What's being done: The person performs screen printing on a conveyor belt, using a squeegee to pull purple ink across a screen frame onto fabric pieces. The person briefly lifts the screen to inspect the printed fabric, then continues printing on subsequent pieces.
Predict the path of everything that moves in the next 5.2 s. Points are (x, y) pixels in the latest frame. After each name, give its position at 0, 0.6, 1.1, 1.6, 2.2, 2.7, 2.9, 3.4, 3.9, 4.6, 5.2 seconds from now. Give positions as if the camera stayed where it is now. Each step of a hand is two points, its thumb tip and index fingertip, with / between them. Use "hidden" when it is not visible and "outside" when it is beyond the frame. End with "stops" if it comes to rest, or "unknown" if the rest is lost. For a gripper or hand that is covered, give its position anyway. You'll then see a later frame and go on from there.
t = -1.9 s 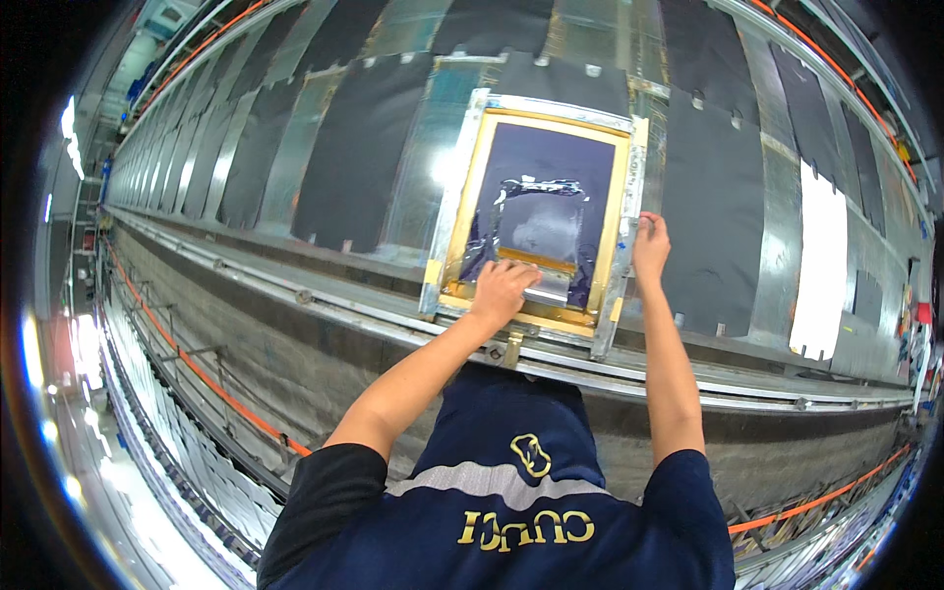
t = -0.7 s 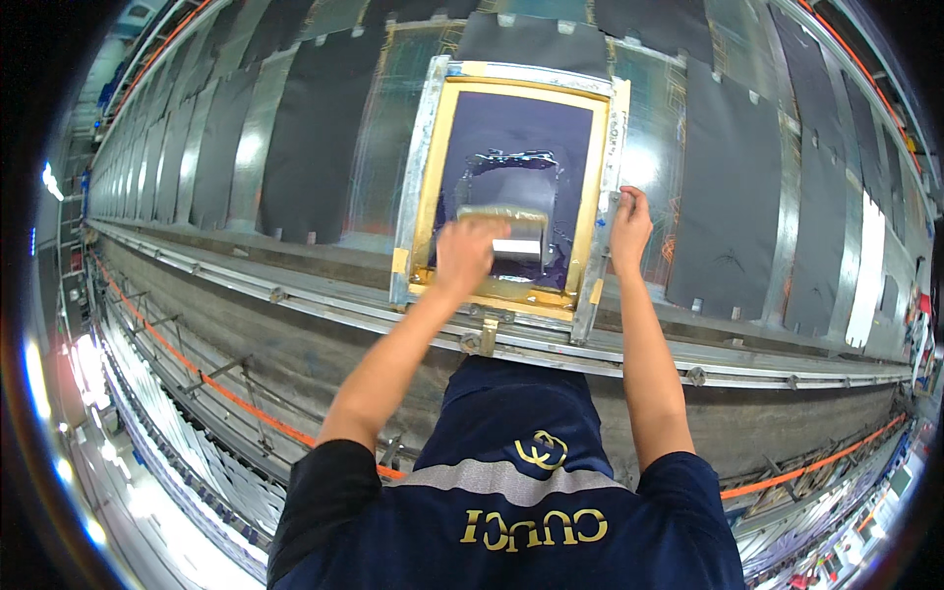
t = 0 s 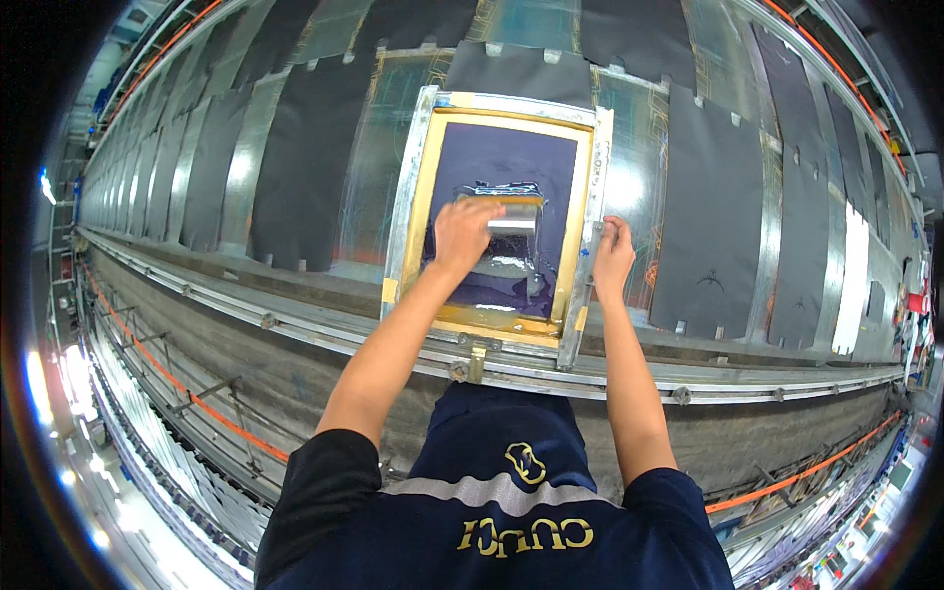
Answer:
screen printing frame with yellow border: (500, 226) (502, 225) (492, 223) (309, 203) (310, 204) (310, 203) (311, 204) (309, 204) (298, 207) (210, 202) (221, 204)
metal-handled squeegee: (500, 215) (499, 207) (493, 292) (312, 260) (295, 220) (293, 245) (306, 192) (301, 194) (293, 260) (208, 247) (211, 192)
left hand: (481, 230)/(501, 218) (483, 218)/(501, 207) (476, 314)/(497, 290) (307, 280)/(315, 258) (286, 229)/(297, 218) (287, 248)/(296, 238) (295, 203)/(306, 194) (292, 203)/(303, 196) (288, 274)/(296, 260) (205, 262)/(208, 246) (206, 199)/(211, 193)
right hand: (612, 224)/(610, 220) (612, 221)/(610, 216) (615, 209)/(614, 202) (398, 186)/(402, 182) (379, 190)/(385, 187) (379, 190)/(384, 187) (380, 191)/(386, 189) (380, 189)/(385, 188) (381, 181)/(386, 176) (249, 186)/(254, 182) (249, 189)/(254, 186)

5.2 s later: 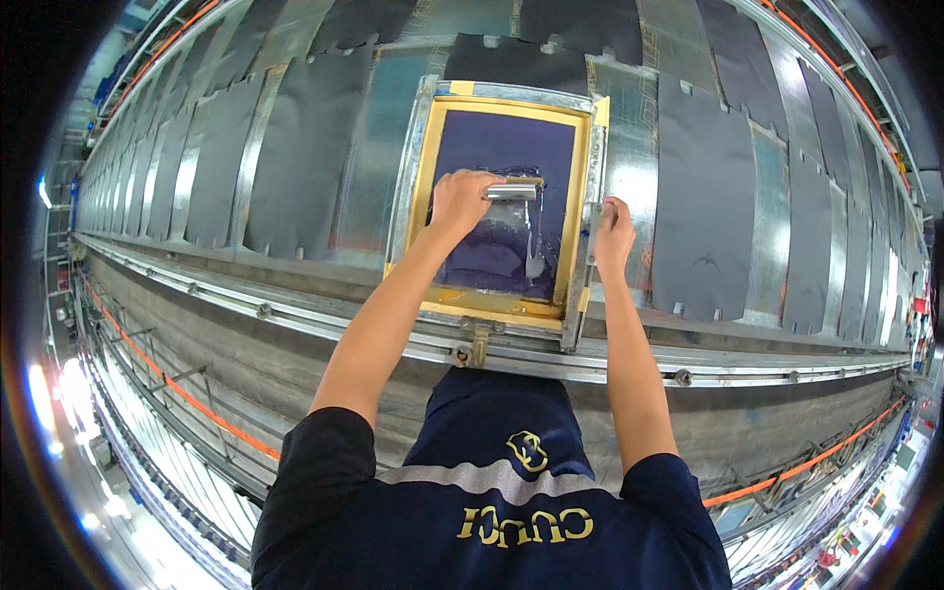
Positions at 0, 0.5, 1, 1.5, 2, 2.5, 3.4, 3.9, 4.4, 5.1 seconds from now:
screen printing frame with yellow border: (500, 209) (498, 207) (494, 207) (331, 186) (307, 195) (312, 194) (292, 188) (217, 193) (229, 195) (227, 195)
metal-handled squeegee: (501, 187) (494, 193) (488, 273) (331, 249) (289, 273) (297, 212) (290, 247) (214, 240) (215, 205) (219, 187)
left hand: (484, 198)/(501, 189) (477, 207)/(496, 197) (476, 290)/(492, 272) (323, 271)/(333, 248) (284, 288)/(290, 269) (290, 224)/(299, 213) (284, 264)/(289, 243) (213, 256)/(215, 238) (210, 214)/(216, 201) (214, 198)/(219, 189)
right hand: (611, 206)/(607, 202) (611, 206)/(607, 202) (612, 198)/(608, 195) (429, 169)/(432, 164) (379, 176)/(382, 175) (381, 178)/(386, 176) (369, 162)/(372, 159) (262, 178)/(267, 176) stops

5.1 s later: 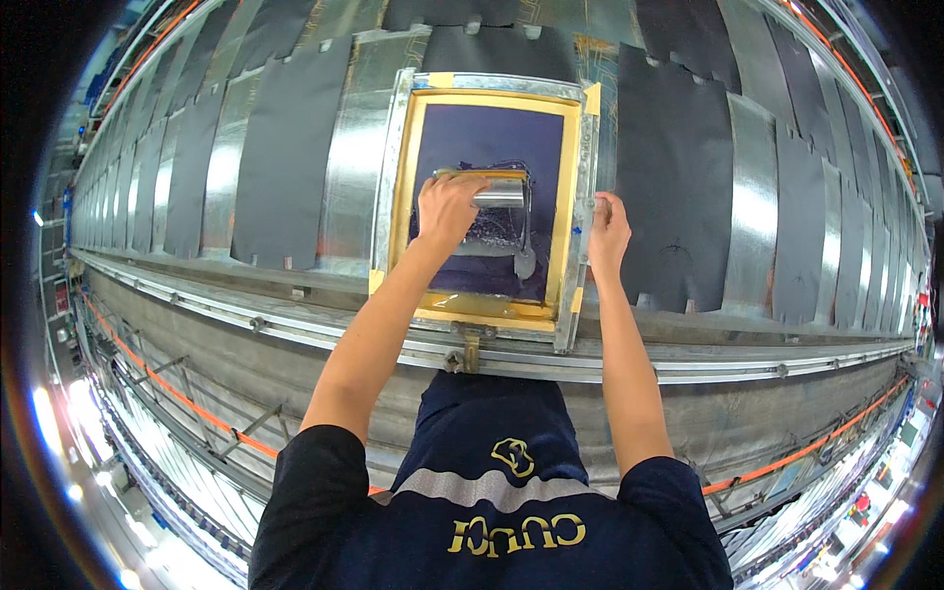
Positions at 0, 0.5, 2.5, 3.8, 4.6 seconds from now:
screen printing frame with yellow border: (487, 204) (486, 204) (315, 184) (331, 160) (331, 161)
metal-handled squeegee: (485, 189) (480, 203) (260, 273) (243, 269) (243, 270)
left hand: (468, 205)/(485, 193) (465, 217)/(484, 202) (250, 279)/(255, 265) (243, 266)/(246, 256) (243, 269)/(247, 258)
right hand: (602, 201)/(600, 197) (603, 196)/(599, 194) (327, 206)/(341, 189) (311, 213)/(333, 190) (319, 212)/(332, 193)

